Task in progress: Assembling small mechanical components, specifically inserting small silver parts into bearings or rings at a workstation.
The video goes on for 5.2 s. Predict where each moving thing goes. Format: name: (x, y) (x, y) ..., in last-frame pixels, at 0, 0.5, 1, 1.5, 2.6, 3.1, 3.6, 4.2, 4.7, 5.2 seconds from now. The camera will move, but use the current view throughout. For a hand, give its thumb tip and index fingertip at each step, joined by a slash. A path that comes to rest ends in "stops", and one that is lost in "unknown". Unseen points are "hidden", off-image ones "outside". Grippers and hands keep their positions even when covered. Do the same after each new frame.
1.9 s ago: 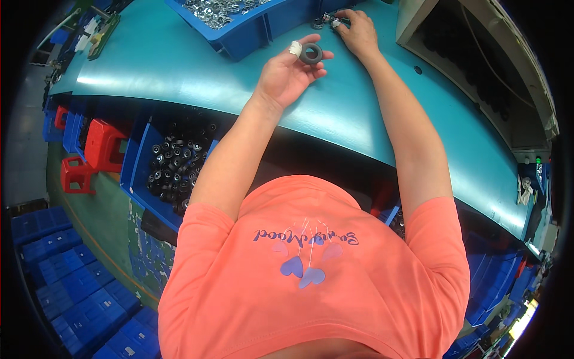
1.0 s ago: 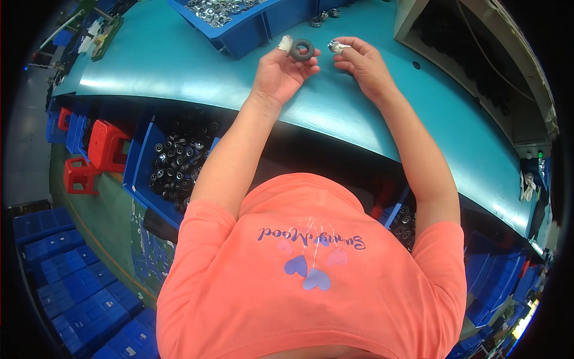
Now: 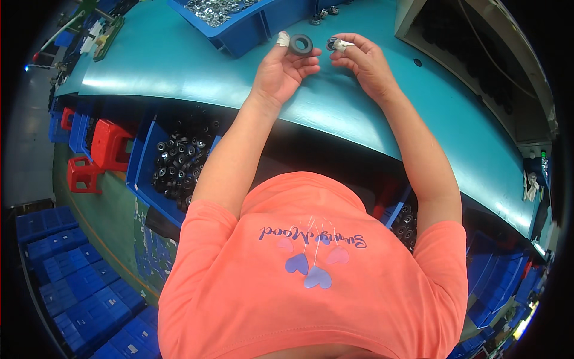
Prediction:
black rubber ring: (300, 44) (300, 46) (300, 47) (311, 53) (314, 55) (313, 54) (311, 52) (306, 55) (319, 55) (326, 58)
silver bearing insert: (333, 44) (328, 46) (328, 47) (320, 53) (314, 55) (316, 57) (311, 55) (307, 56) (319, 56) (327, 57)
left hand: (279, 36)/(304, 43) (280, 38)/(303, 37) (280, 40)/(304, 37) (301, 45)/(315, 44) (304, 46)/(318, 41) (306, 48)/(318, 40) (317, 54)/(319, 44) (314, 54)/(315, 45) (314, 59)/(321, 42) (325, 70)/(326, 43)
right hand: (340, 48)/(331, 40) (339, 48)/(332, 42) (330, 55)/(326, 39) (321, 64)/(322, 47) (320, 63)/(320, 45) (324, 61)/(319, 48) (322, 63)/(322, 43) (322, 66)/(314, 55) (325, 58)/(322, 46) (324, 54)/(324, 48)

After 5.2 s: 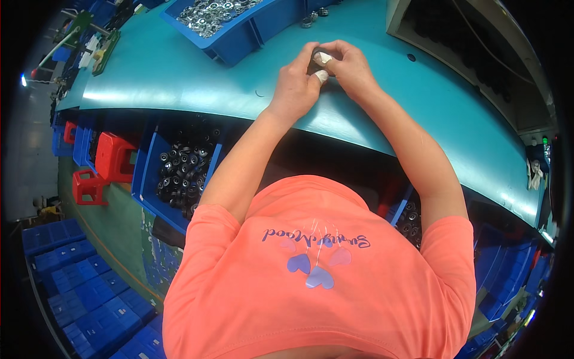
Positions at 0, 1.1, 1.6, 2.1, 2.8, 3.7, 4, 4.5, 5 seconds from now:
black rubber ring: (318, 60) (318, 62) (312, 61) (311, 59) (319, 64) (280, 67) hidden hidden hidden
silver bearing insert: (319, 59) (319, 62) (313, 60) (312, 58) (321, 64) (281, 66) hidden hidden hidden
left hand: (319, 73)/(317, 46) (313, 73)/(319, 47) (321, 73)/(317, 49) (317, 70)/(312, 45) (319, 72)/(320, 48) (288, 80)/(276, 56) (155, 172)/(143, 162) (175, 94)/(171, 77) (183, 28)/(181, 15)
right hand: (317, 57)/(317, 50) (319, 62)/(316, 56) (321, 60)/(314, 55) (323, 62)/(312, 53) (324, 65)/(318, 55) (328, 52)/(320, 52) (332, 55)/(323, 53) (327, 62)/(324, 60) (303, 31)/(320, 12)

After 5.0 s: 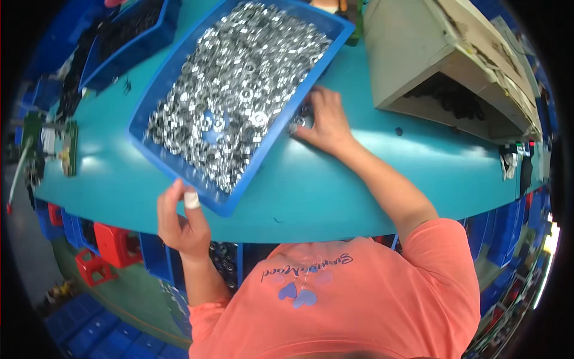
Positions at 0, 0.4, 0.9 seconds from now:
small bunch of silver bearings: (303, 116) (313, 120) (280, 67)
left hand: (188, 191)/(179, 179) (231, 163)/(234, 144) (169, 134)/(168, 107)
right hand: (297, 129)/(309, 100) (312, 128)/(311, 120) (293, 83)/(285, 59)

